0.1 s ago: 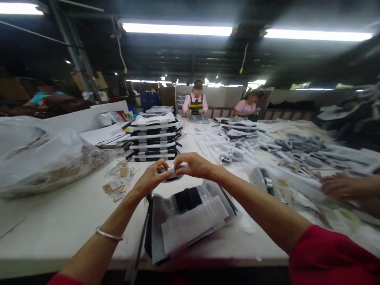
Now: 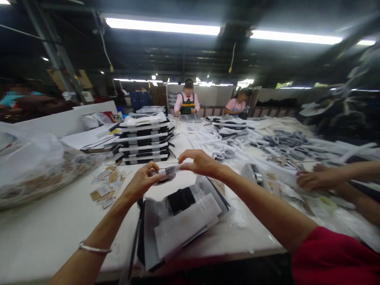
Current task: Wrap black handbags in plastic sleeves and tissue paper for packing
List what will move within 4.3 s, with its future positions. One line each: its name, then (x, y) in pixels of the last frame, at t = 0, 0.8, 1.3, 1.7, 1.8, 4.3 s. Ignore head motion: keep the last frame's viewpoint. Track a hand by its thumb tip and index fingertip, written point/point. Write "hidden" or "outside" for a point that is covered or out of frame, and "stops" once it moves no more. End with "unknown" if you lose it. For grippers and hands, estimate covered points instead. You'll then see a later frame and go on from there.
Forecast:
coiled plastic-wrapped bag strap: (167, 173) (164, 179) (159, 178) (158, 181) (159, 182) (163, 183)
left hand: (165, 174)/(159, 173) (164, 177)/(156, 176) (161, 177)/(155, 176) (157, 182)/(152, 180) (157, 182)/(153, 180) (162, 179)/(157, 179)
right hand: (181, 167)/(180, 165) (269, 187)/(269, 190) (272, 201)/(272, 205) unknown

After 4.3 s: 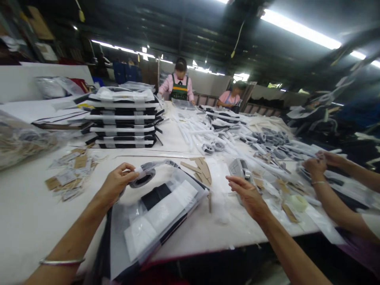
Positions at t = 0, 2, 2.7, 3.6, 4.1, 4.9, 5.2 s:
coiled plastic-wrapped bag strap: (142, 177) (135, 175) (131, 176) (120, 181) (122, 182) (125, 183) (121, 185)
left hand: (142, 172)/(135, 171) (136, 171)/(132, 173) (136, 178)/(132, 174) (134, 176)/(130, 174) (131, 176)/(130, 172) (133, 178)/(131, 175) (134, 179)/(132, 175)

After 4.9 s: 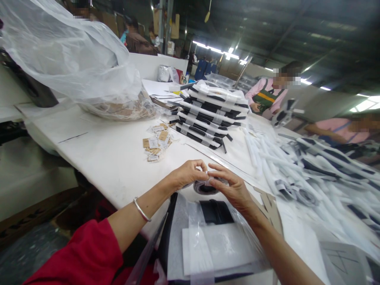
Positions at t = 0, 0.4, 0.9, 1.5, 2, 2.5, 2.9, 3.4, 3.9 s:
coiled plastic-wrapped bag strap: (207, 184) (204, 183) (209, 184) (209, 183) (204, 179) (204, 175) (207, 175) stops
left hand: (211, 180)/(207, 174) (212, 182)/(208, 175) (210, 187)/(205, 180) (210, 186)/(206, 179) (202, 170)/(201, 168) (199, 169)/(198, 163) (189, 163)/(191, 156) (207, 170)/(207, 167) (208, 167)/(206, 164)
right hand: (211, 181)/(209, 174) (210, 182)/(207, 173) (220, 189)/(210, 178) (209, 193)/(206, 173) (211, 190)/(210, 156) (204, 172)/(203, 171) (230, 166)/(228, 155) (257, 182)/(252, 178) outside

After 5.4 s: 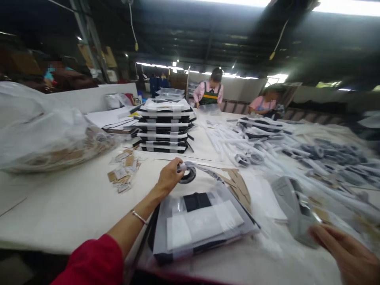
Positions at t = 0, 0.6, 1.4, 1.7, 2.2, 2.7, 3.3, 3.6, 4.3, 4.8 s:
black handbag in white wrapping: (202, 218) (202, 218) (202, 218) (202, 218) (202, 218) (202, 218) (202, 218) (202, 218) (195, 211) (196, 211)
coiled plastic-wrapped bag strap: (186, 173) (184, 175) (183, 176) (183, 175) (178, 181) (177, 182) (178, 179) (185, 173) (187, 175) (186, 177)
left hand: (180, 171)/(182, 165) (181, 172)/(179, 160) (180, 175)/(180, 159) (180, 174)/(179, 157) (175, 179)/(178, 171) (176, 179)/(177, 174) (152, 186)/(152, 176) (144, 205)/(145, 194) (153, 227)/(152, 211) (154, 241)/(149, 207)
right hand: (298, 217)/(299, 219) (182, 167)/(188, 167) (183, 176)/(182, 170) (183, 171)/(180, 163) (183, 175)/(175, 169) (180, 177)/(179, 179) (177, 176)/(179, 172) (189, 168)/(189, 160) (222, 224)/(218, 197) (233, 235)/(230, 207)

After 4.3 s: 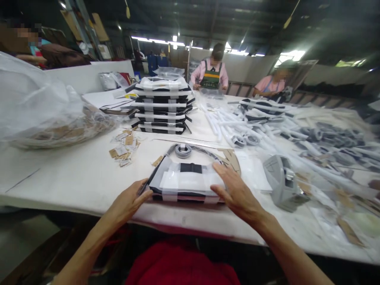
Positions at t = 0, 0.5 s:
left hand: (152, 190)/(151, 180) (153, 201)/(149, 176)
right hand: (211, 189)/(210, 168) (220, 198)/(220, 177)

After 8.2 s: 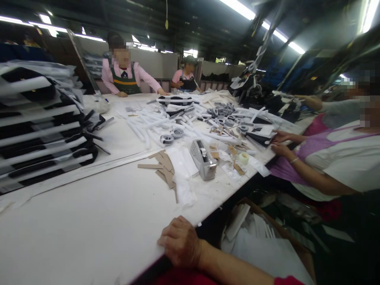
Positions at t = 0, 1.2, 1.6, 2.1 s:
right hand: (165, 249)/(161, 246) (203, 189)/(200, 181) (185, 212)/(176, 196) (198, 195)/(184, 187)

